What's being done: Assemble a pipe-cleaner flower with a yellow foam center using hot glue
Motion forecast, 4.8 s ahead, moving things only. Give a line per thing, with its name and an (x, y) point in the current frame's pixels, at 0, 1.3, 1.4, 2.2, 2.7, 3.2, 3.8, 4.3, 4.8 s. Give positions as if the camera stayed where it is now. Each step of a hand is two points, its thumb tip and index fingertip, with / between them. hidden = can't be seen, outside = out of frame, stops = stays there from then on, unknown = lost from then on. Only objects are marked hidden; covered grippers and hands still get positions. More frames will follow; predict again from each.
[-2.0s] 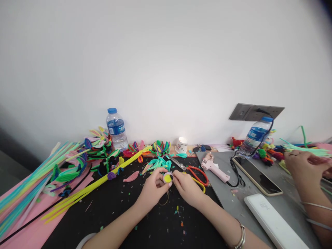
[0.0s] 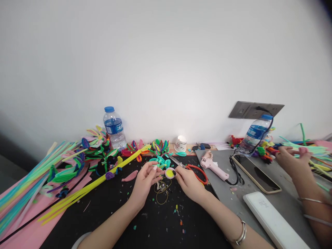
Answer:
left hand: (158, 165)/(158, 164) (163, 170)/(163, 169) (164, 171)/(166, 172) (159, 167)/(161, 174) (155, 164)/(157, 168) (156, 164)/(157, 161) (160, 167)/(159, 163) (165, 173)/(162, 167) (165, 173)/(163, 169)

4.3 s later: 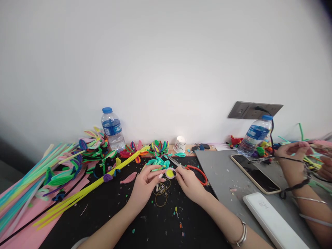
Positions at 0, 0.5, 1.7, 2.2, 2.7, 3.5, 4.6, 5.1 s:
left hand: (164, 174)/(161, 168) (164, 175)/(162, 170) (158, 170)/(157, 162) (160, 171)/(158, 164) (161, 172)/(159, 164) (155, 168)/(156, 165) (158, 169)/(158, 167) (159, 170)/(158, 165)

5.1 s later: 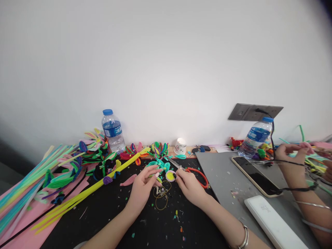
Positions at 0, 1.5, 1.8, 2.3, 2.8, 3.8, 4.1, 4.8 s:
left hand: (159, 173)/(158, 167) (162, 176)/(160, 173) (163, 178)/(157, 183) (164, 176)/(156, 179) (161, 173)/(155, 170) stops

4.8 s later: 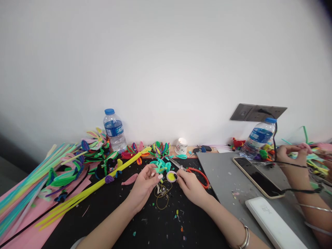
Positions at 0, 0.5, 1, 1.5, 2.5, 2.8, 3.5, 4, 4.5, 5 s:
left hand: (162, 175)/(156, 168) (165, 178)/(158, 169) (165, 179)/(159, 169) (165, 180)/(158, 172) (164, 178)/(158, 170) (164, 182)/(159, 170) (161, 176)/(160, 173) (158, 171)/(159, 177) (161, 174)/(156, 182) (161, 174)/(156, 180)

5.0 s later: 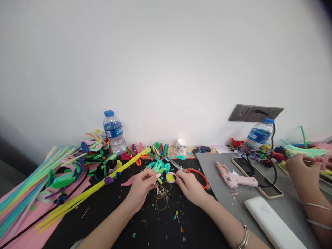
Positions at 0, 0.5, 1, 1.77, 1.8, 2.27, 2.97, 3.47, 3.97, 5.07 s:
yellow flower center with pale pink pipe-cleaner rim: (171, 178) (170, 178) (167, 187) (166, 184) (166, 184) (168, 190) (166, 187) (165, 183) (165, 182) (163, 180)
pink hot glue gun: (233, 178) (233, 178) (233, 178) (233, 178) (233, 178) (233, 178) (233, 178) (229, 175) (227, 173) (189, 172)
left hand: (160, 175)/(155, 181) (162, 175)/(162, 175) (168, 186)/(168, 177) (168, 182)/(166, 179) (168, 182)/(166, 179) (171, 186)/(167, 183) (170, 183)/(167, 181) (167, 179)/(164, 177) (167, 178)/(164, 177) (164, 177)/(161, 173)
right hand: (176, 177)/(177, 183) (176, 177)/(177, 183) (173, 184)/(175, 191) (175, 182)/(173, 187) (175, 182)/(173, 187) (175, 182)/(177, 190) (193, 163)/(191, 165) unknown

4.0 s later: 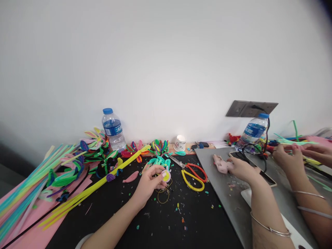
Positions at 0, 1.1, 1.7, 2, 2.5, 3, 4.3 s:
pink hot glue gun: (224, 166) (189, 166) (189, 166) (189, 165) (190, 165) (190, 164) (209, 159)
right hand: (232, 167)/(226, 163) (184, 173)/(183, 171) (185, 172)/(185, 172) (185, 173)/(183, 172) (185, 172)/(184, 171) (186, 171)/(185, 170) (208, 160)/(211, 155)

